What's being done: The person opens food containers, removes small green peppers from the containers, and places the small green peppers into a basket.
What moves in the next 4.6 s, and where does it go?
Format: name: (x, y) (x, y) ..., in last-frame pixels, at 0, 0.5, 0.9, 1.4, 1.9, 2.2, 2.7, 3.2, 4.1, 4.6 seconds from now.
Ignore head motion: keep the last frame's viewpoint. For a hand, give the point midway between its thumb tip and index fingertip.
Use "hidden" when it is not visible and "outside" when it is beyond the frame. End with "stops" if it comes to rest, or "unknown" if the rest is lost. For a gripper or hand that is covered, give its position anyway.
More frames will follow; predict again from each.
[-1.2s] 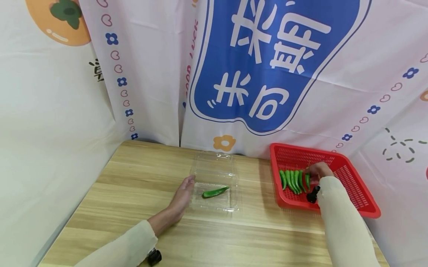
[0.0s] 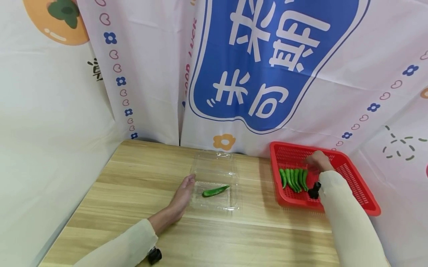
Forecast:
right hand: (299, 162) (295, 156) (289, 154) (277, 153) (260, 150) (249, 154) (233, 164) (218, 178) (209, 191) (208, 194)

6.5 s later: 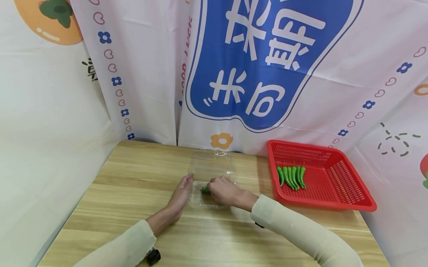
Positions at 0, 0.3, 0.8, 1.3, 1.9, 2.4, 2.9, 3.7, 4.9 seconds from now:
small green pepper: (208, 191) (209, 186) (214, 180) (223, 170) (244, 151) (259, 146) (273, 142) (295, 140) hidden
right hand: (207, 191) (207, 188) (213, 182) (222, 173) (241, 157) (255, 152) (270, 147) (292, 147) unknown

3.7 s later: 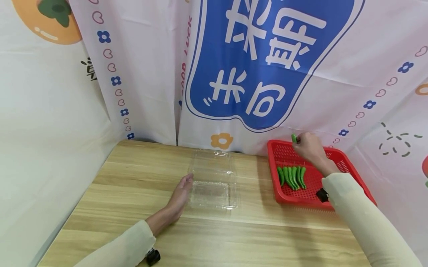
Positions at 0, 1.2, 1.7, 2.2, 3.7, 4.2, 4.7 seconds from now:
small green pepper: (295, 140) hidden (318, 171) (312, 174) (305, 179) stops

